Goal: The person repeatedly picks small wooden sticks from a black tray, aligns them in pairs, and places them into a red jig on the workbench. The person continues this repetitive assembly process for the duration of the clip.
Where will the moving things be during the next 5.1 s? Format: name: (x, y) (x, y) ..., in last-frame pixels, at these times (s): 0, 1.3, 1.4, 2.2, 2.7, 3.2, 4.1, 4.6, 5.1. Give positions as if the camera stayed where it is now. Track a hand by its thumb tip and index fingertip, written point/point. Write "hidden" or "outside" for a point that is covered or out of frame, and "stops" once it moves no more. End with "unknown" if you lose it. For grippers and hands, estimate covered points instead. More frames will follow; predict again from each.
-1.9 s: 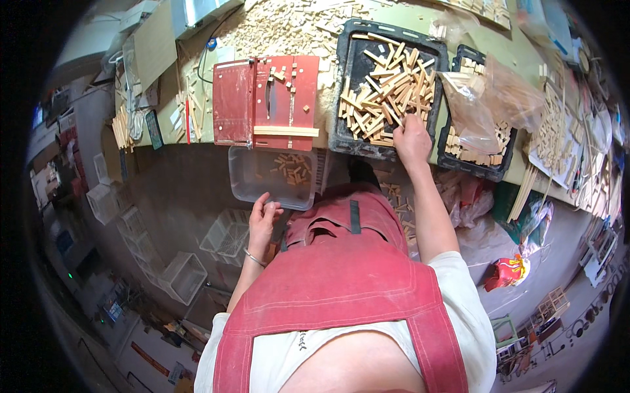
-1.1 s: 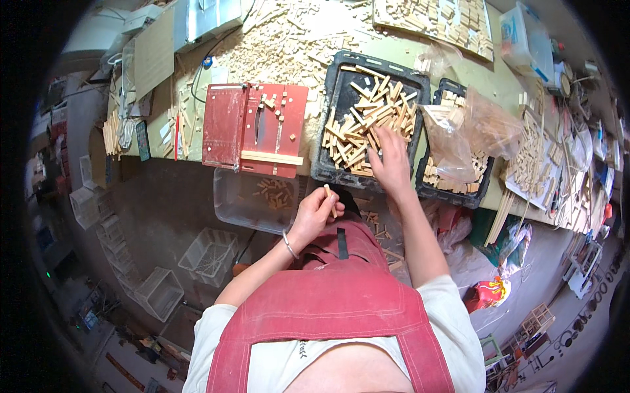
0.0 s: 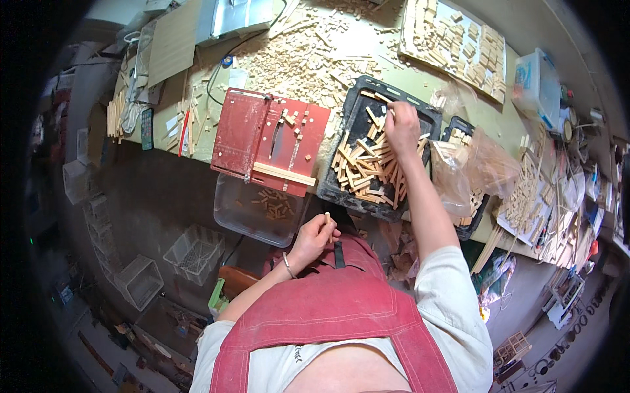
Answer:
pale wooden stick: (327, 220) (359, 202) (358, 204) (278, 201) (276, 161) stops
pale wooden stick: (386, 99) (361, 199) (360, 201) (285, 198) (284, 156) stops
left hand: (332, 223)/(334, 228) (353, 214)/(355, 202) (351, 216)/(354, 203) (288, 205)/(299, 199) (271, 228)/(277, 218) (322, 224)/(324, 214) (380, 164)/(373, 160) (388, 171)/(390, 163) (371, 157)/(371, 154)
right hand: (388, 113)/(390, 107) (377, 202)/(372, 193) (376, 203)/(371, 195) (302, 211)/(297, 193) (307, 184)/(307, 167) (383, 179)/(393, 159) (393, 170)/(397, 168) (400, 186)/(405, 179) (411, 146)/(408, 143)

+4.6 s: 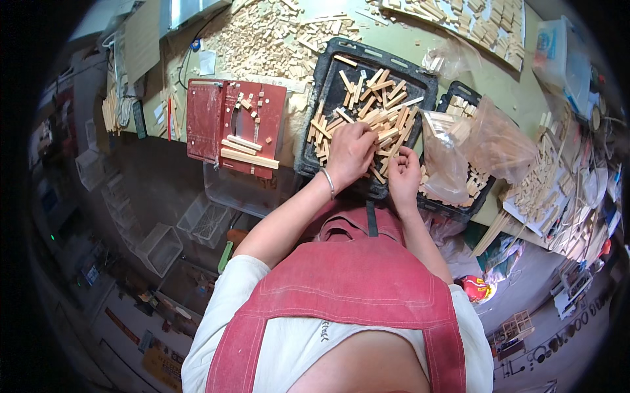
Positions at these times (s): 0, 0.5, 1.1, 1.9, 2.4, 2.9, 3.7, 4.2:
long thin wooden strip: hidden hidden (368, 125) (473, 116) stops
left hand: (371, 143)/(373, 136) (355, 127)/(353, 124) (322, 147)/(320, 133) (331, 163)/(328, 144) (335, 155)/(329, 133) (343, 161)/(340, 145) (349, 152)/(344, 135) (348, 140)/(340, 137)
right hand: (391, 158)/(397, 150) (402, 115)/(398, 111) (410, 117)/(406, 111) (437, 171)/(443, 158) (378, 157)/(378, 142) (358, 125)/(359, 99) (376, 138)/(379, 123) (367, 137)/(366, 128)

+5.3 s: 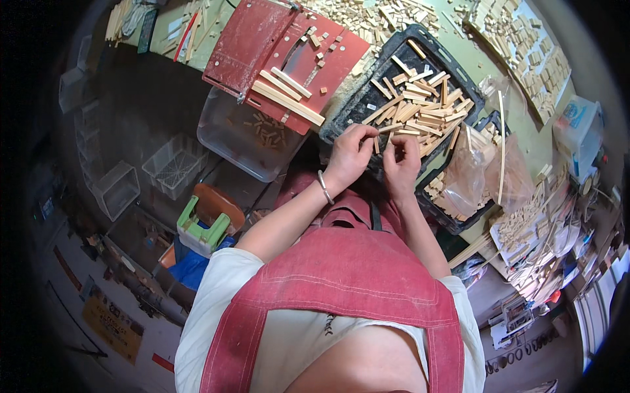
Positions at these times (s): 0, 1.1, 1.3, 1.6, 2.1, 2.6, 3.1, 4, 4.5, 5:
short wooden stick: (389, 129) (387, 138) (386, 145) (382, 143) (381, 154) (379, 154) (368, 152) (364, 149) hidden hidden
short wooden stick: (390, 139) (398, 143) (394, 148) (395, 150) (385, 160) (383, 155) (372, 149) (369, 141) hidden hidden
left hand: (370, 139)/(374, 134) (379, 146)/(379, 141) (380, 154)/(380, 143) (378, 155)/(380, 147) (379, 163)/(379, 156) (378, 164)/(377, 159) (367, 167)/(371, 163) (356, 145)/(358, 137) (382, 121)/(375, 112) (372, 130)/(373, 123)
right hand: (389, 146)/(393, 143) (394, 149)/(399, 147) (393, 152)/(400, 146) (399, 150)/(399, 141) (393, 160)/(384, 153) (389, 159)/(378, 153) (371, 160)/(378, 161) (381, 139)/(385, 137) (400, 120)/(404, 114) (385, 135)/(390, 122)

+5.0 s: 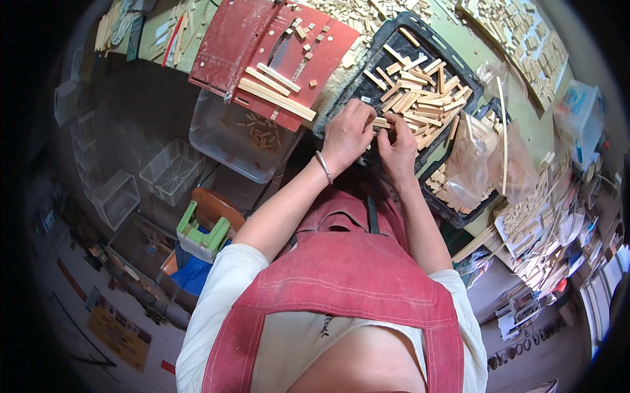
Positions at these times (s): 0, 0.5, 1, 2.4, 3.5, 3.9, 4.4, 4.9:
short wooden stick: hidden hidden (357, 139) (350, 141) (335, 131) stops
short brown wooden stick: (381, 125) (371, 133) (366, 131) (366, 131) (366, 131) (366, 131) (368, 131) (350, 123)
pair of short wooden sticks: hidden hidden (372, 126) (384, 124) (382, 122) (384, 118) (373, 126) (357, 120)
left hand: (368, 124)/(369, 116) (366, 132)/(369, 121) (339, 146)/(343, 135) (356, 142)/(358, 136) (344, 158)/(347, 153) (356, 160)/(358, 155) (348, 165)/(351, 158) (337, 167)/(339, 160)
right hand: (382, 128)/(387, 115) (380, 135)/(382, 121) (376, 137)/(383, 126) (391, 139)/(393, 134) (388, 132)/(392, 128) (395, 127)/(398, 122) (372, 140)/(377, 121) (398, 101)/(396, 88)

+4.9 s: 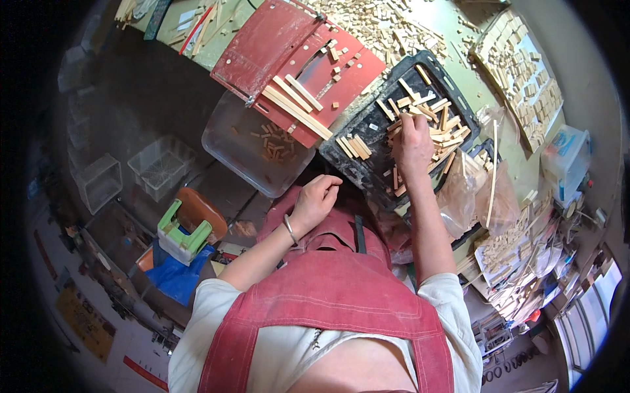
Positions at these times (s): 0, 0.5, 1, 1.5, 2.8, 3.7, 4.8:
small bunch of wooden sticks: (406, 114) (401, 106) (381, 142) (353, 180) (327, 195) (348, 182) (364, 137)
left hand: (335, 188)/(338, 182) (314, 194)/(315, 186) (340, 173)/(350, 162) (347, 160)/(375, 170) (333, 187)/(343, 187) (352, 173)/(356, 164) (368, 138)/(357, 135)
right hand: (402, 133)/(401, 121) (386, 119)/(397, 114) (376, 148)/(385, 141) (348, 186)/(364, 179) (376, 215)/(385, 205) (351, 193)/(364, 187) (373, 166)/(380, 169)

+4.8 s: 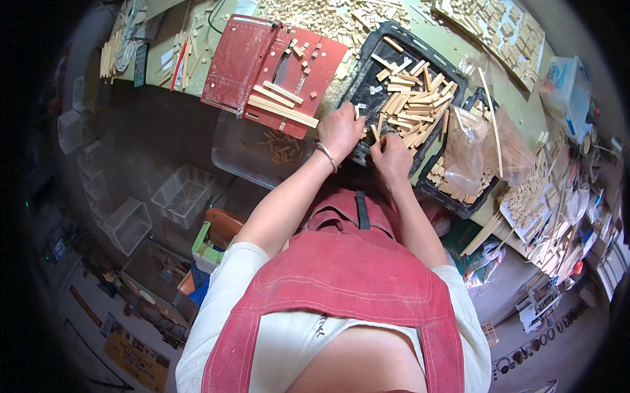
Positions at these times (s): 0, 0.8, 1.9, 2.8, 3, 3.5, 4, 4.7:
small bunch of wooden sticks: (358, 118) (372, 123) (365, 122) (356, 112) stops
bunch of brown wooden sticks: hidden hidden hidden (397, 102) (396, 101) (396, 101) (380, 125) (376, 143)
left hand: (362, 118)/(351, 118) (366, 130)/(366, 130) (348, 146)/(341, 134) (352, 150)/(351, 142) (353, 151)/(351, 142) (356, 146)/(357, 138) (377, 132)/(385, 116) (378, 152)/(385, 133)
right hand: (376, 144)/(383, 145) (379, 131)/(388, 131) (364, 138)/(373, 120) (387, 106)/(408, 113) (385, 102)/(406, 112) (386, 104)/(406, 108) (373, 137)/(383, 129) (382, 151)/(384, 142)

